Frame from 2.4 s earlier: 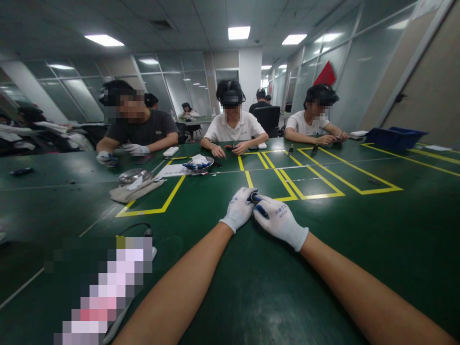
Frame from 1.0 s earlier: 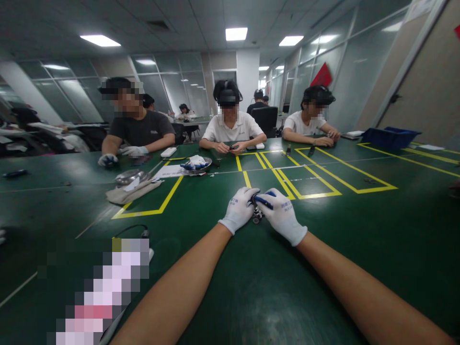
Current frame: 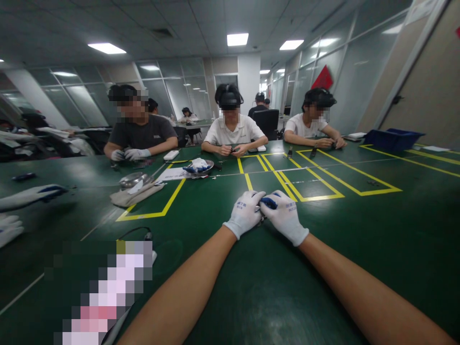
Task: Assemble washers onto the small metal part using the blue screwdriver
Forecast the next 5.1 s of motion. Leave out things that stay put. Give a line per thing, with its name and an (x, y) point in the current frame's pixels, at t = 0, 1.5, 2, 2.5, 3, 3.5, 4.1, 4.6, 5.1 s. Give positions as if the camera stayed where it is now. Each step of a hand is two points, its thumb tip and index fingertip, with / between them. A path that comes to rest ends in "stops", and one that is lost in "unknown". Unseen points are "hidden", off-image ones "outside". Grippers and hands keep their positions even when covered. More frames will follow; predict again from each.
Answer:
right hand: (263, 202)/(262, 205) (271, 210)/(269, 210) (272, 211)/(270, 209) (266, 219)/(265, 215) (253, 223)/(254, 215) (253, 219)/(254, 216) (270, 204)/(271, 205) (265, 207)/(267, 209) (267, 204)/(268, 205)

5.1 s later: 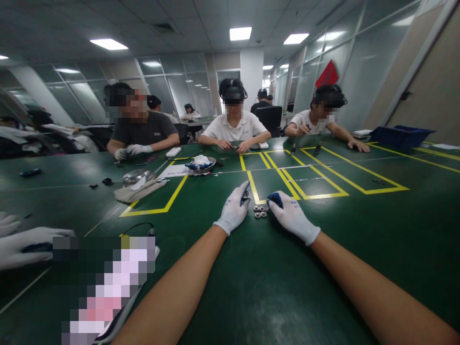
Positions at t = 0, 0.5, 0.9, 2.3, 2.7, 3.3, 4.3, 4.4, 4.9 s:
small round black part with metal ring: (245, 195) (247, 198) (248, 196) hidden (150, 206) (228, 194) (247, 204) (247, 205) (240, 191)
left hand: (248, 200)/(248, 182) (250, 202)/(250, 182) (252, 202)/(251, 194) unknown
right hand: (269, 202)/(270, 203) (268, 202)/(267, 197) (270, 203)/(267, 200) (272, 203)/(269, 201) (272, 203)/(268, 201) (273, 202)/(268, 201) (258, 214)/(258, 208) (258, 214)/(258, 208) (259, 214)/(255, 212)

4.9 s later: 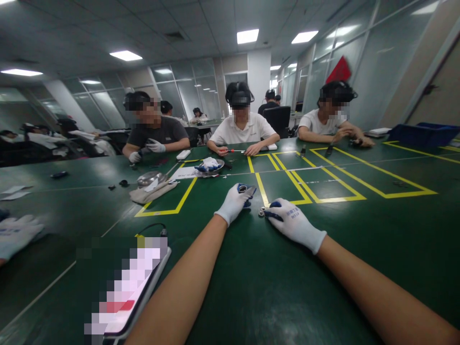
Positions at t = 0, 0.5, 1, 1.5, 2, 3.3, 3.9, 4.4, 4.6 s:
small round black part with metal ring: (249, 193) (252, 201) (257, 205) (258, 206) (257, 206) (252, 197) stops
left hand: (257, 188)/(251, 190) (256, 206)/(258, 201) (259, 208)/(262, 205) (259, 209)/(262, 205) (258, 210)/(260, 205) (261, 204)/(257, 195) (258, 207)/(261, 197) (256, 206)/(258, 197) (254, 205)/(256, 197)
right hand: (269, 216)/(265, 213) (275, 216)/(275, 208) (275, 215)/(276, 210) (274, 213)/(276, 211) (270, 217)/(275, 212) (268, 201)/(264, 195) (262, 205)/(258, 202) (262, 208)/(258, 202) (261, 211)/(256, 205)

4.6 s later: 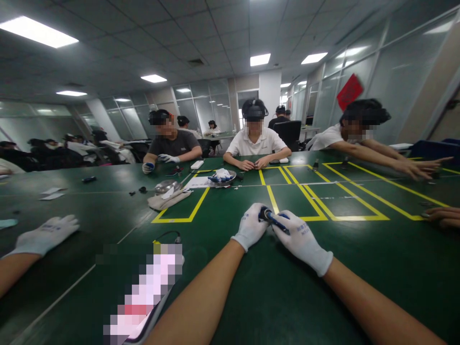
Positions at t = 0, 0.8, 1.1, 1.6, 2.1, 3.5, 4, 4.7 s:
right hand: (275, 225)/(269, 219) (274, 224)/(269, 215) (274, 225)/(269, 215) (275, 227)/(269, 218) (271, 228)/(267, 217) (270, 226)/(268, 225) stops

